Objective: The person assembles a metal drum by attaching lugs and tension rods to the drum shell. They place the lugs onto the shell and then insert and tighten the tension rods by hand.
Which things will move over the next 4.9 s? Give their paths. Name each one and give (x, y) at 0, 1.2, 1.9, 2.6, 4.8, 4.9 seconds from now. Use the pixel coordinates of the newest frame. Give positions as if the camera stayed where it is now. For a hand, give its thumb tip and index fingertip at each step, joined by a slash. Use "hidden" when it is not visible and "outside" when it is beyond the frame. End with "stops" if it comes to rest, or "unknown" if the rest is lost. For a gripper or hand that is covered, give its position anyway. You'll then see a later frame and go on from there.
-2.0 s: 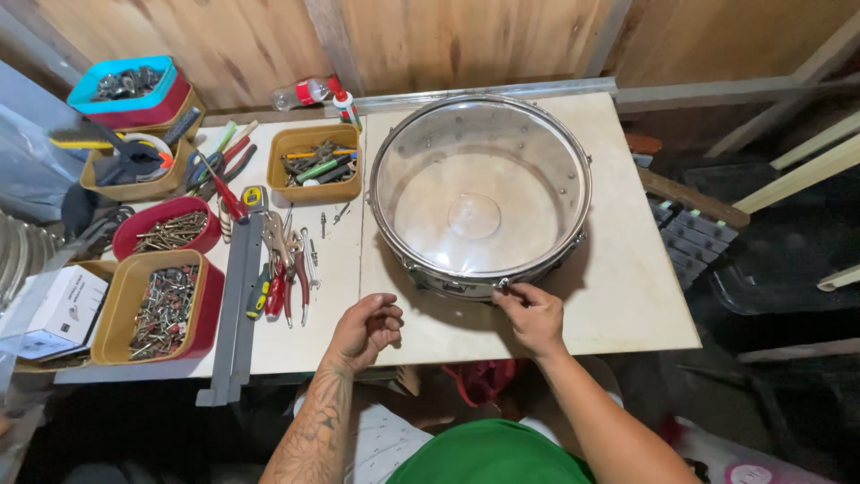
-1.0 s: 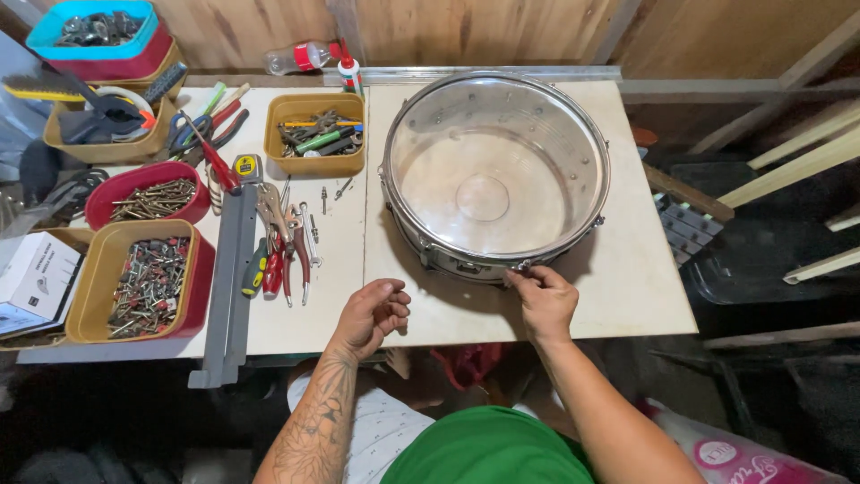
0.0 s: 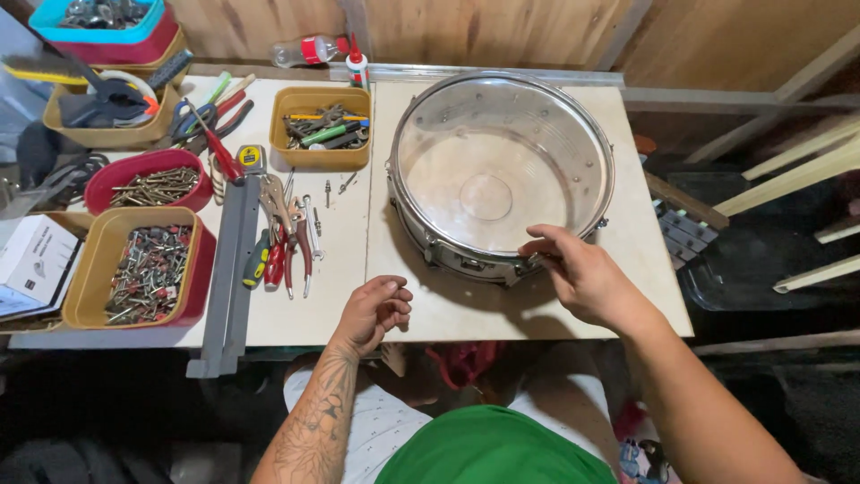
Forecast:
left hand: (395, 284)/(404, 282) (396, 284)/(403, 282) (398, 285)/(403, 282) (399, 285)/(404, 282) (732, 388)/(748, 373) (622, 343)/(620, 335)
right hand: (547, 265)/(528, 231) (531, 259)/(558, 259) (526, 243)/(523, 238) (568, 282)/(562, 274) (574, 270)/(555, 258) (559, 280)/(555, 272)

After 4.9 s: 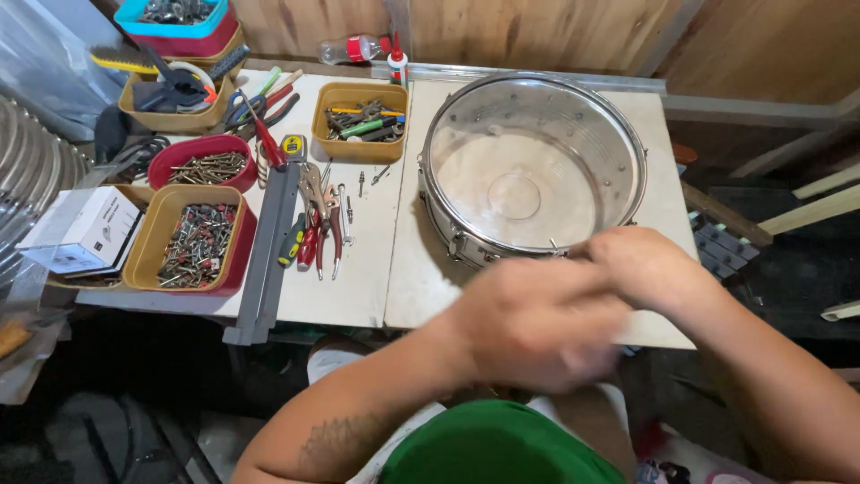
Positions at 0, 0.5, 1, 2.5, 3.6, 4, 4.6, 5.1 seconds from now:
small metal drum key: (562, 249) (554, 260) (551, 259) (561, 259) (545, 304) (540, 316) hidden hidden
steel tension rod: (544, 264) (540, 266) (538, 266) (541, 264) (543, 267) (558, 271) (631, 239) (634, 238)
left hand: (630, 330)/(628, 320) (424, 265)/(411, 261) (426, 270)/(414, 264) (429, 273)/(417, 266) (421, 217)/(422, 210) (430, 222)/(428, 223) (426, 260)/(431, 247) (392, 183)/(392, 177)
right hand: (579, 279)/(576, 271) (592, 284)/(566, 269) (596, 280)/(552, 270) (571, 273)/(553, 253) (528, 333)/(531, 333) (516, 311)/(538, 309) (595, 285)/(614, 269) (599, 290)/(623, 263)

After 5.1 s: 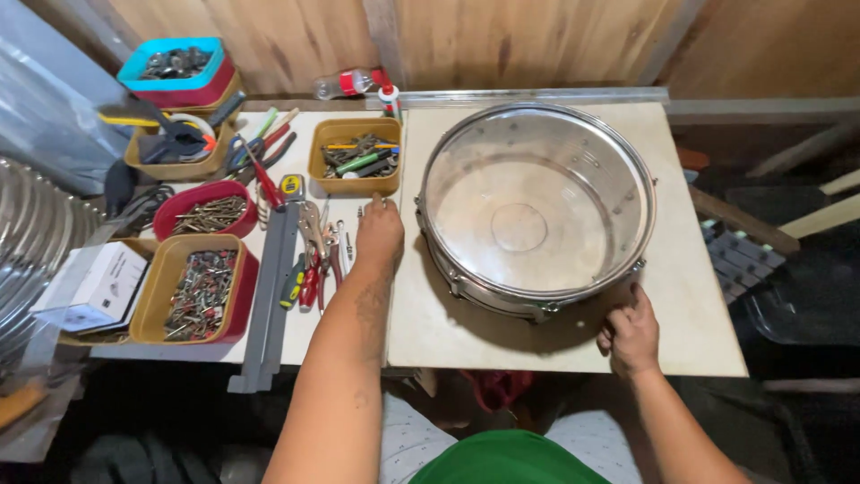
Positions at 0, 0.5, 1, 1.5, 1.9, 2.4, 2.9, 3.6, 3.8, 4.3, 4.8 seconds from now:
small metal drum key: hidden hidden hidden hidden (572, 342) (559, 324) (565, 325) (561, 321) (562, 321) hidden hidden
steel tension rod: (383, 200) (378, 234) hidden hidden hidden hidden hidden hidden hidden (565, 308) hidden
left hand: (390, 218)/(389, 211) (378, 244)/(378, 238) (526, 312)/(529, 299) (548, 305)/(553, 305) (551, 314)/(560, 316) (550, 309)/(560, 311) (548, 307)/(556, 302) (550, 315)/(561, 291) (551, 309)/(563, 297) (551, 318)/(569, 290) (556, 313)/(567, 287)
right hand: (610, 316)/(633, 285) (606, 314)/(628, 282) (606, 312)/(632, 283) (606, 314)/(623, 286) (548, 332)/(555, 319) (543, 324)/(546, 315) (550, 319)/(548, 311) (545, 314)/(546, 309) stops

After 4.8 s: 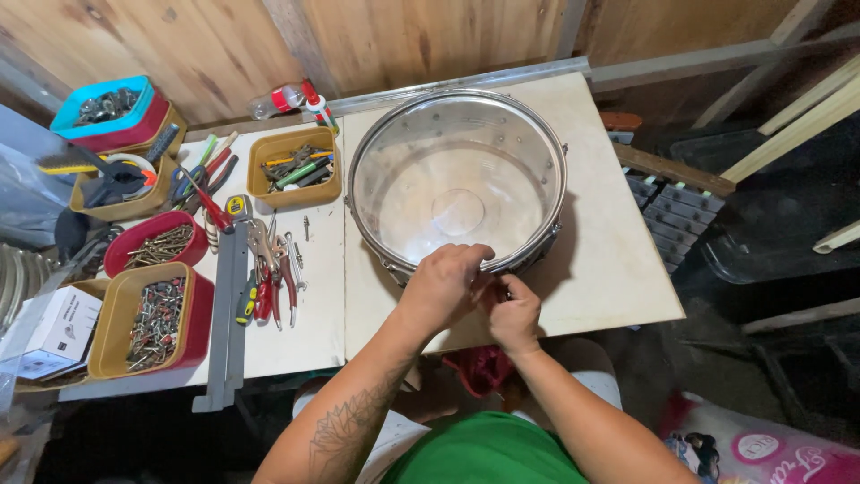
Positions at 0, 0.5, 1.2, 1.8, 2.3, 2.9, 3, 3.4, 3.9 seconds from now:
left hand: (483, 284)/(488, 258) (478, 290)/(494, 260) (478, 286)/(489, 265) (478, 283)/(484, 259) (368, 287)/(367, 287) (364, 289)/(367, 289) stops

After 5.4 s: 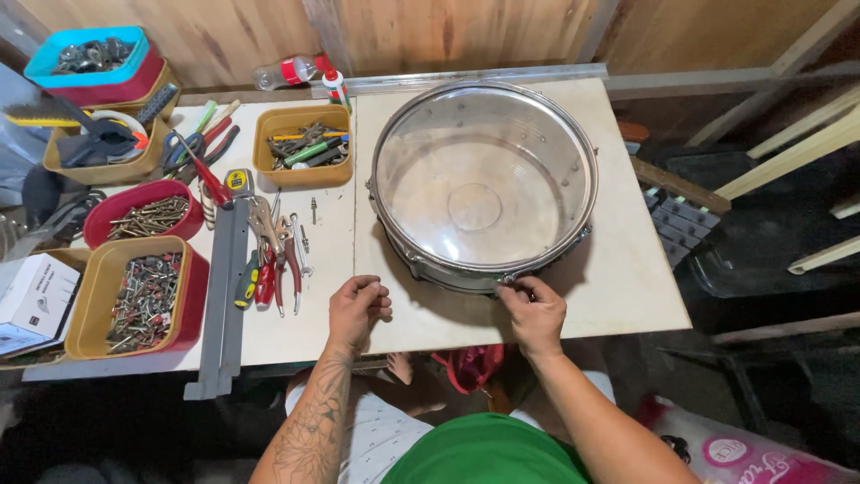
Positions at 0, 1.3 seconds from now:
left hand: (378, 284)/(378, 280) (388, 267)/(384, 256)

